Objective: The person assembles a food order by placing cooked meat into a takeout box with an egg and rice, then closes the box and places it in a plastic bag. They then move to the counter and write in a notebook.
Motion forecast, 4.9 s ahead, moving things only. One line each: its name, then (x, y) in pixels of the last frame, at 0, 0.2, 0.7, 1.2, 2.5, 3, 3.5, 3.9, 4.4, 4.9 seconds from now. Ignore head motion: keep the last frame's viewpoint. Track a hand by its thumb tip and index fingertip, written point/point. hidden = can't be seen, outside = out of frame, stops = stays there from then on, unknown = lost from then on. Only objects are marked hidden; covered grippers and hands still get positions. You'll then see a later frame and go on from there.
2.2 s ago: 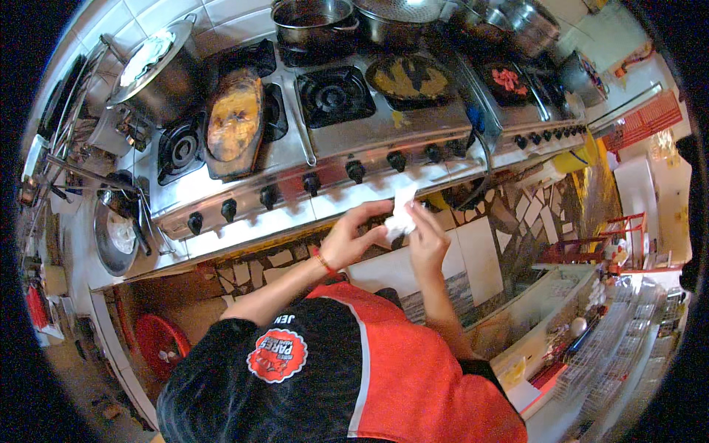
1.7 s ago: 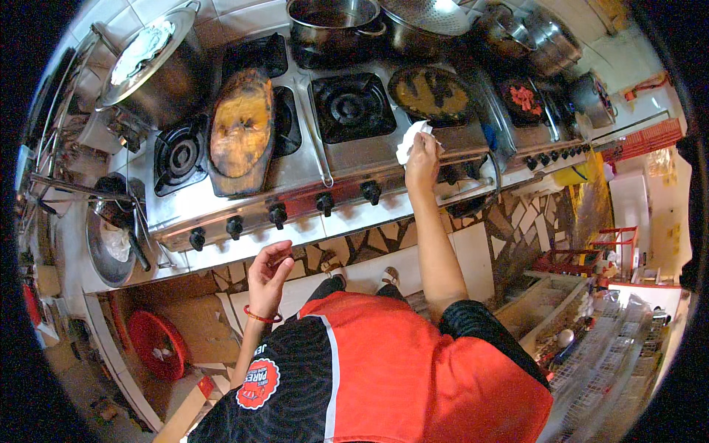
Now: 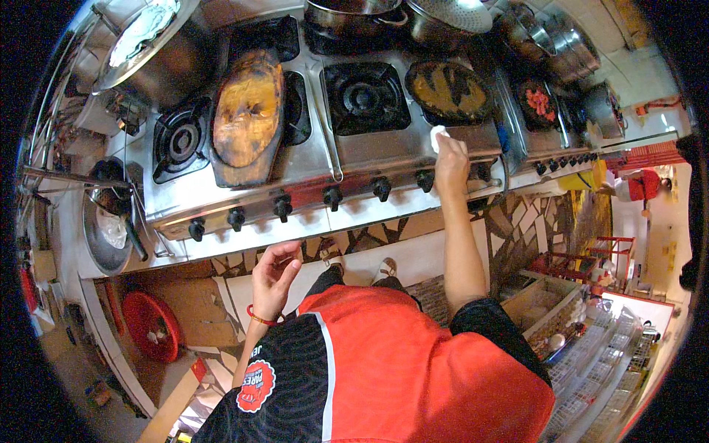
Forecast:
crumpled white tissue: (438, 136) (417, 113) (452, 140) (429, 129) (487, 138) (504, 183) (481, 138) (468, 138) (521, 164) (487, 231)
left hand: (298, 262)/(294, 245) (294, 265)/(291, 249) (297, 265)/(293, 249) (302, 268)/(298, 251) (340, 260)/(339, 242) (446, 259)/(449, 244) (466, 252)/(462, 237) (429, 246)/(426, 231) (487, 253)/(485, 239) (505, 256)/(503, 242)
right hand: (441, 147)/(438, 133) (418, 124)/(416, 111) (462, 147)/(460, 137) (433, 134)/(431, 126) (492, 139)/(490, 133) (509, 186)/(509, 178) (484, 135)/(479, 128) (467, 151)/(465, 144) (525, 167)/(525, 160) (485, 231)/(488, 229)

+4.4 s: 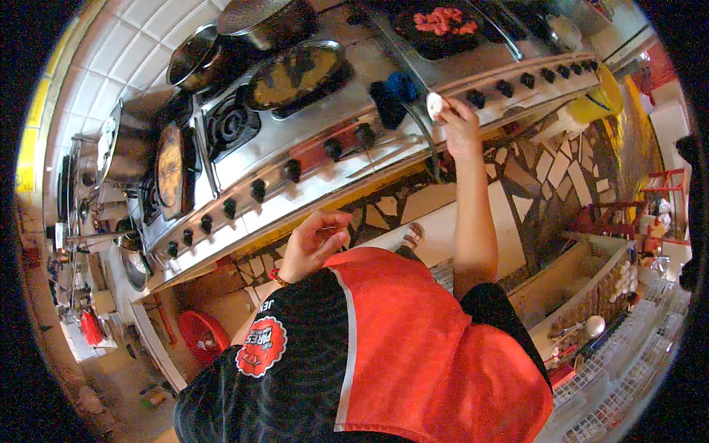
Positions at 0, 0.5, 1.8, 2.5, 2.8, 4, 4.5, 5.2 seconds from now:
crumpled white tissue: (435, 105) (476, 196) hidden hidden hidden hidden hidden hidden
small plastic spoon: hidden hidden hidden hidden hidden hidden (557, 402) (522, 430)
left hand: (344, 235)/(345, 219) (392, 235)/(393, 216) (466, 368)/(468, 364) (561, 325)/(562, 321) (586, 313)/(588, 312) (583, 390)/(580, 403) (585, 389)/(581, 403) (587, 386)/(582, 403)
right hand: (440, 107)/(440, 98) (472, 197)/(477, 194) (400, 404)/(402, 403) (461, 393)/(462, 391) (549, 344)/(551, 344) (566, 394)/(563, 397) (550, 409)/(553, 405) (511, 436)/(514, 435)

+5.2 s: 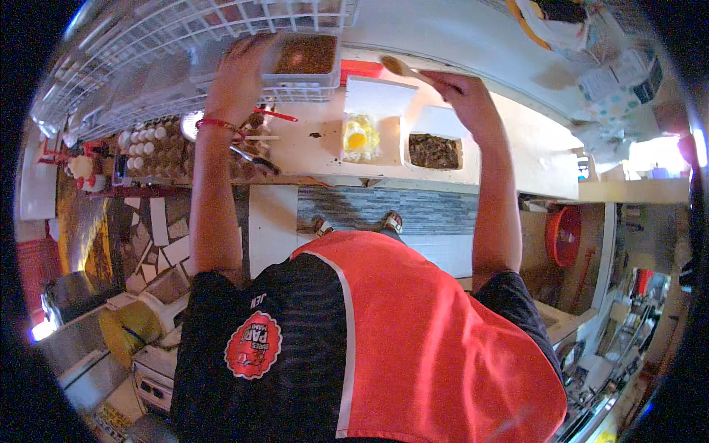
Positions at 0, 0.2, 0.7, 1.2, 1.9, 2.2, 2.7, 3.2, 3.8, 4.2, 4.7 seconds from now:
small plastic spoon: (408, 71) (463, 128) (449, 145) (462, 160) (477, 168) (469, 155) (330, 57) hidden hidden hidden hidden
clear plastic container lid: (290, 27) (297, 29) (296, 32) (295, 34) (293, 33) (293, 37) (289, 29) (303, 43) hidden hidden hidden
left hand: (256, 64)/(277, 32) (251, 67)/(272, 38) (250, 66)/(269, 41) (251, 70)/(270, 42) (249, 80)/(264, 46) (253, 76)/(269, 42) (243, 70)/(264, 39) (249, 93)/(256, 70) (397, 153)/(389, 144) (399, 146)/(385, 132) (413, 149)/(399, 139)
right hand: (432, 84)/(423, 72) (477, 135)/(474, 133) (461, 150)/(458, 150) (472, 168)/(472, 165) (487, 176)/(485, 172) (476, 165)/(474, 160) (346, 71)/(349, 52) (475, 126)/(482, 114) (460, 163)/(452, 163) (452, 159)/(443, 157) (472, 159)/(464, 158)

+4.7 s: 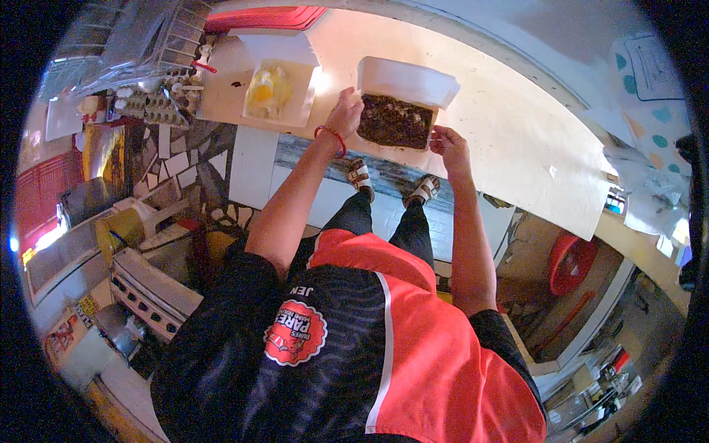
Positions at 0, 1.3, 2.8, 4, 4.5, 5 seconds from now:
white takeout box of dark meat: (397, 114) (419, 122) (419, 122) (424, 119) (431, 126) (431, 126)
left hand: (361, 105)/(351, 90) (392, 93)/(390, 89) (382, 136)/(380, 129) (400, 131)/(404, 110) (406, 133)/(418, 110) (408, 134)/(423, 108)
right hand: (440, 134)/(431, 128) (461, 129)/(463, 123) (445, 158)/(446, 150) (446, 149)/(450, 139) unknown

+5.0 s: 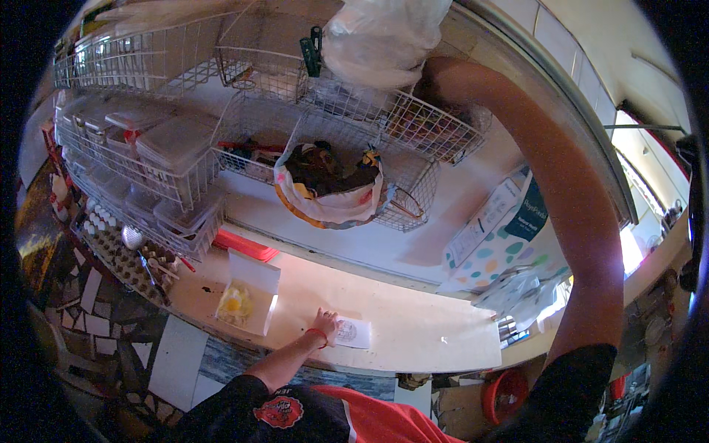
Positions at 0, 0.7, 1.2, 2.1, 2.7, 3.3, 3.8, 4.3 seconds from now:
white takeout box of dark meat: (351, 332) (351, 332) (351, 332) (351, 332) (351, 332) (346, 328) (333, 329) (342, 331)
left hand: (331, 344)/(340, 323) (332, 346)/(342, 321) (334, 342)/(343, 323) (334, 342)/(344, 324) (323, 339)/(332, 323) (327, 340)/(328, 324) (371, 334)/(363, 329) (342, 308)/(344, 312)
right hand: (440, 92)/(436, 89) (477, 99)/(484, 94) (447, 75)/(440, 63) (523, 164)/(522, 153) (424, 343)/(425, 329) (358, 332)/(364, 330) (352, 335)/(359, 328) (354, 337)/(365, 330)

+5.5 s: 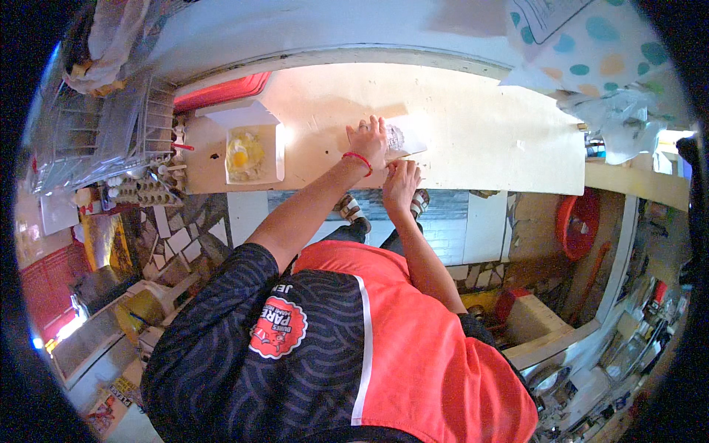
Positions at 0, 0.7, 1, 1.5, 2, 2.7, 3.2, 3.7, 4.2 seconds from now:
white takeout box of dark meat: (395, 140) (411, 139) (437, 142) stops
left hand: (383, 163)/(380, 118) (386, 123)/(358, 113) (416, 127)/(387, 114) (322, 235)/(294, 237) (279, 328)/(273, 329) (292, 418)/(295, 418) (300, 429)/(303, 430) (231, 316)/(237, 302) (218, 140)/(239, 136)
right hand: (390, 168)/(394, 165) (442, 139)/(440, 141) (466, 149)/(470, 140) (443, 183)/(439, 154) (283, 255)/(259, 243) (270, 377)/(264, 383) (288, 428)/(290, 426) (278, 272)/(266, 254) (283, 152)/(300, 128)

